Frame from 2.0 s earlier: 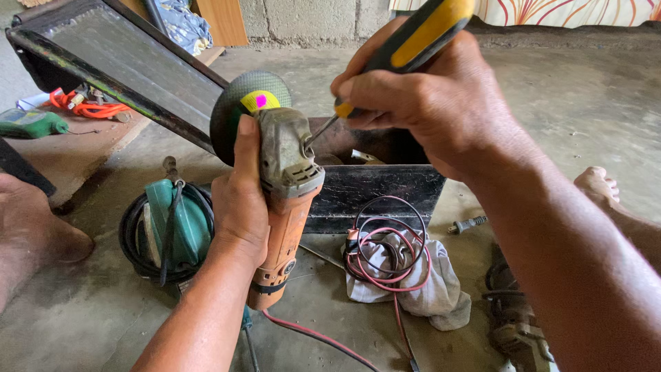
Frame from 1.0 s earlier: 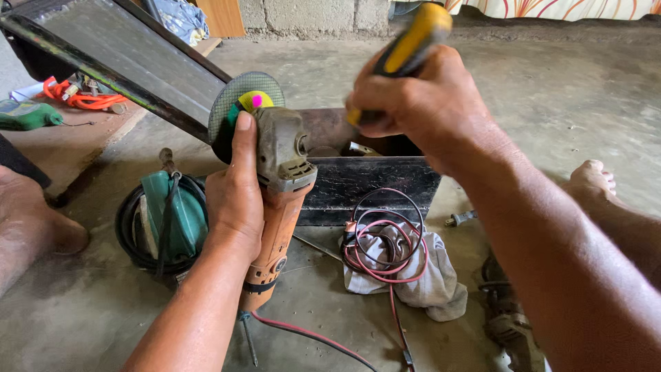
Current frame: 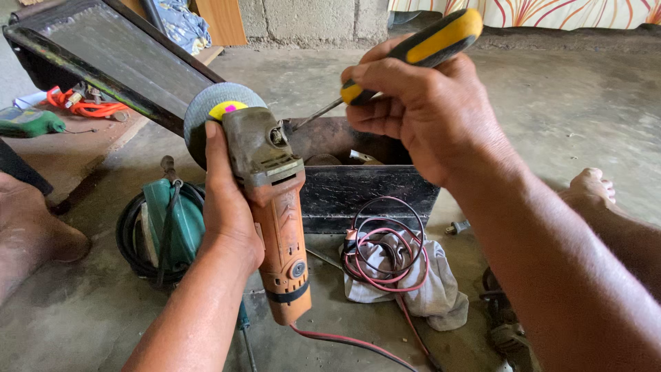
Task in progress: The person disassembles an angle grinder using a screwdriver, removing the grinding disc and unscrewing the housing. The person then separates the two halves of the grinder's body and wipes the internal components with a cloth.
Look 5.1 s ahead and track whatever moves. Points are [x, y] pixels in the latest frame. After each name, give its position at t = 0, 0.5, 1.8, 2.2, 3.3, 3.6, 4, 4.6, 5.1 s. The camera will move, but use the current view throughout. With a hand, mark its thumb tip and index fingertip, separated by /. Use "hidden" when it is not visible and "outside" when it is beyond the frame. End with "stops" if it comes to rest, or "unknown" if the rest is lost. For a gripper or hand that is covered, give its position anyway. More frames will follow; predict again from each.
orange angle grinder: [273, 196] [277, 194] [280, 196] [282, 195] [290, 203] [292, 204] [292, 205] [309, 198] [209, 152]
yellow and black screwdriver: [390, 68] [375, 73] [376, 61] [375, 57] [396, 78] [416, 198] [433, 279] stops
left hand: [205, 128]/[269, 135] [207, 128]/[274, 138] [217, 125]/[284, 141] [222, 124]/[288, 140] [235, 130]/[296, 153] [240, 139]/[286, 154] [235, 140]/[277, 148] [248, 123]/[309, 130] [100, 62]/[225, 95]
right hand: [370, 72]/[369, 65] [349, 81]/[348, 74] [350, 96]/[345, 84] [351, 87]/[345, 78] [364, 100]/[366, 94] [397, 220]/[409, 214] [420, 229]/[418, 235] [344, 143]/[334, 144] [326, 217]/[321, 214]

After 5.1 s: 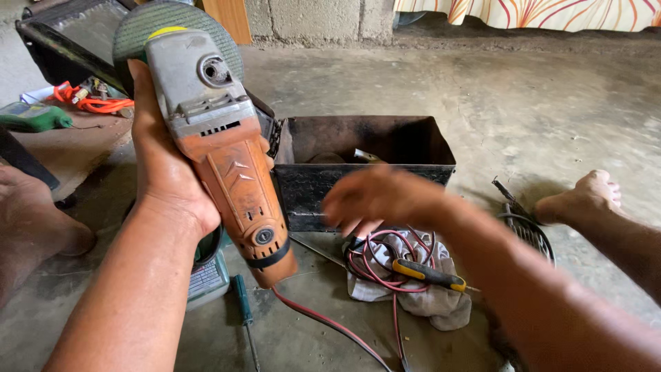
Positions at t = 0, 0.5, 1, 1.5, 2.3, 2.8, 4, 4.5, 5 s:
orange angle grinder: [219, 147] [247, 161] [262, 177] [319, 214] [335, 232] [328, 219] [339, 207] [335, 210] [330, 210]
green-handled screwdriver: [246, 316] [246, 316] [310, 244] [402, 142] [391, 129] [385, 120] [403, 118] [406, 166] [395, 176]
left hand: [116, 55]/[235, 91] [166, 70]/[266, 112] [185, 83]/[285, 119] [266, 133]/[339, 160] [296, 156]/[366, 182] [300, 157]/[339, 181] [365, 210]/[339, 171] [361, 216]/[331, 172] [358, 226]/[332, 175]
right hand: [332, 213]/[327, 211] [294, 307]/[286, 291] [287, 307]/[295, 276] [376, 114]/[373, 142] [354, 142]/[374, 158] [351, 136]/[372, 152] [390, 137]/[384, 123] [414, 191]/[399, 170] [401, 210]/[386, 192]

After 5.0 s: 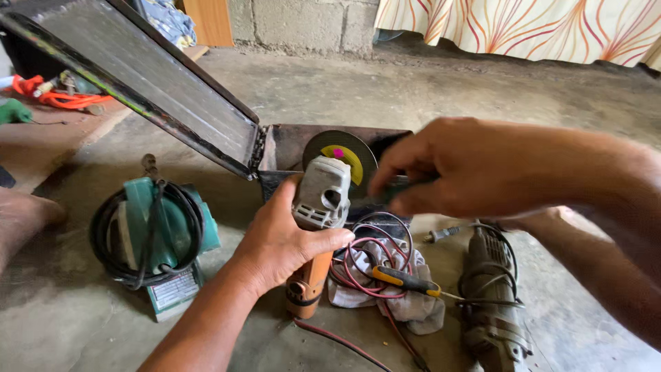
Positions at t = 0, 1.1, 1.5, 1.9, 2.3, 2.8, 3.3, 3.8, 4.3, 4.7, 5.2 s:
orange angle grinder: [320, 220] [373, 226] [373, 226] [343, 237] [310, 260] [305, 257] [284, 245] [283, 250] [289, 257] [295, 258] [295, 258]
green-handled screwdriver: [390, 190] [396, 137] [398, 120] [378, 125] [391, 183] [362, 353] [323, 329] [314, 329] [313, 328] [318, 329] [321, 332]
left hand: [349, 235]/[322, 185] [397, 263]/[369, 201] [393, 267]/[368, 209] [274, 276]/[344, 313] [270, 232]/[297, 220] [263, 225]/[276, 228] [247, 218]/[262, 218] [242, 220]/[270, 214] [248, 223]/[281, 223] [253, 225]/[280, 229] [252, 224]/[293, 229]
right hand: [392, 222]/[377, 204] [425, 186]/[429, 187] [376, 183]/[408, 168] [361, 174]/[387, 162] [360, 224]/[388, 216] [389, 363]/[384, 353] [340, 333]/[316, 323] [334, 367]/[310, 349] [328, 361]/[314, 347] [332, 366]/[312, 352] [341, 361]/[322, 342]

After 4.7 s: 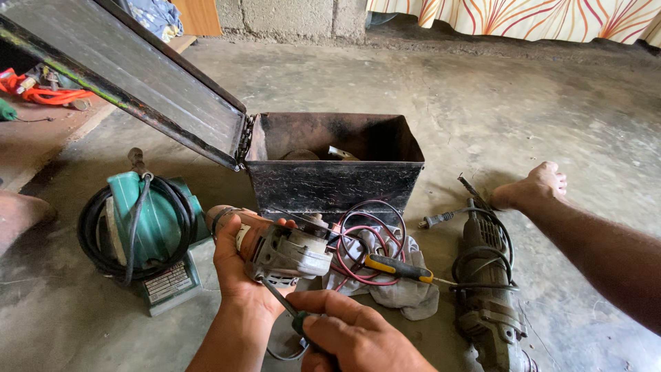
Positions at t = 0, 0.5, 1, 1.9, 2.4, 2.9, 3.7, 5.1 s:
green-handled screwdriver: [299, 318] [302, 321] [312, 325] [319, 304] [325, 312] [330, 318] [328, 315] [333, 312]
left hand: [234, 216]/[262, 219] [233, 215]/[276, 219] [244, 215]/[272, 215] [254, 207]/[273, 215] [254, 209]/[285, 219] [250, 209]/[275, 215] [245, 208]/[270, 212] [239, 208]/[250, 204]
right hand: [314, 355]/[294, 342] [322, 350]/[303, 331] [317, 306]/[293, 302] [310, 317]/[304, 295] [337, 354]/[331, 343] [357, 312]/[318, 352] [347, 309]/[325, 327] [330, 328]/[329, 284]

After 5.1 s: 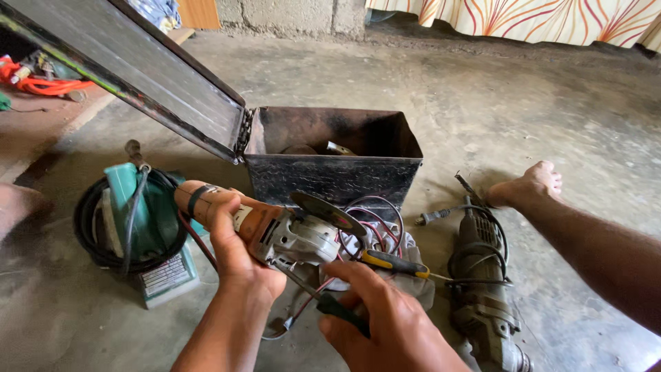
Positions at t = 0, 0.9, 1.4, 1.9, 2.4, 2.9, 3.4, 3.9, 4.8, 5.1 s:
green-handled screwdriver: [324, 301] [306, 261] [334, 269] [345, 298] [337, 297] [342, 297] [334, 295] [344, 298] [345, 289] [342, 280]
left hand: [232, 198]/[243, 194] [226, 198]/[262, 197] [222, 195]/[246, 191] [222, 196]/[263, 190] [219, 200]/[254, 196] [210, 195]/[243, 209] [221, 197]/[265, 199] [220, 193]/[251, 196] [221, 212]/[245, 214] [206, 195]/[230, 214]
right hand: [321, 316]/[321, 274] [278, 257]/[287, 281] [301, 274]/[307, 287] [357, 322]/[352, 305] [357, 340]/[341, 324] [353, 286]/[357, 315] [335, 292]/[321, 291] [365, 263]/[349, 256] [367, 269]/[355, 303] [355, 280]/[355, 292]

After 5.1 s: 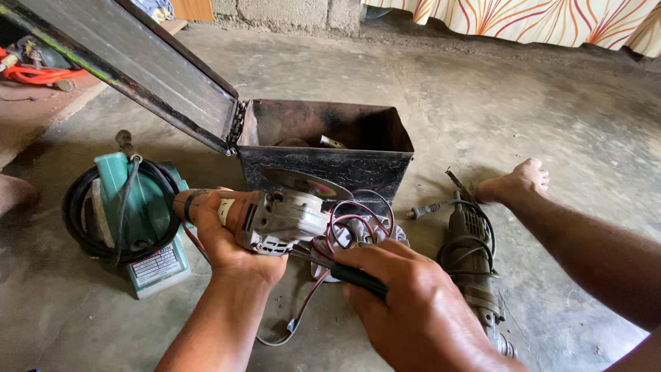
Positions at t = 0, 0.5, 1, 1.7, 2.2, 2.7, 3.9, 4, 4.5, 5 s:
orange angle grinder: [258, 217] [257, 215] [259, 217] [264, 214] [273, 217] [270, 220] [274, 219] stops
green-handled screwdriver: [339, 270] [339, 273] [344, 282] [331, 291] [340, 292] [342, 294] [345, 292] [345, 291] [352, 274] [404, 148]
left hand: [206, 187]/[229, 205] [214, 203]/[239, 201] [209, 196]/[248, 183] [212, 189]/[245, 179] [216, 191]/[255, 186] [223, 184]/[263, 177] [229, 183]/[270, 176] [229, 184]/[269, 180] [229, 183]/[261, 177] [239, 187]/[266, 194]
right hand: [351, 269]/[352, 282] [344, 277]/[349, 266] [351, 311]/[349, 267] [307, 250]/[301, 262] [311, 254]/[311, 266] [312, 259]/[312, 269] [319, 256]/[315, 271] [319, 256]/[316, 267] [328, 259]/[319, 269] [377, 180]/[367, 175]

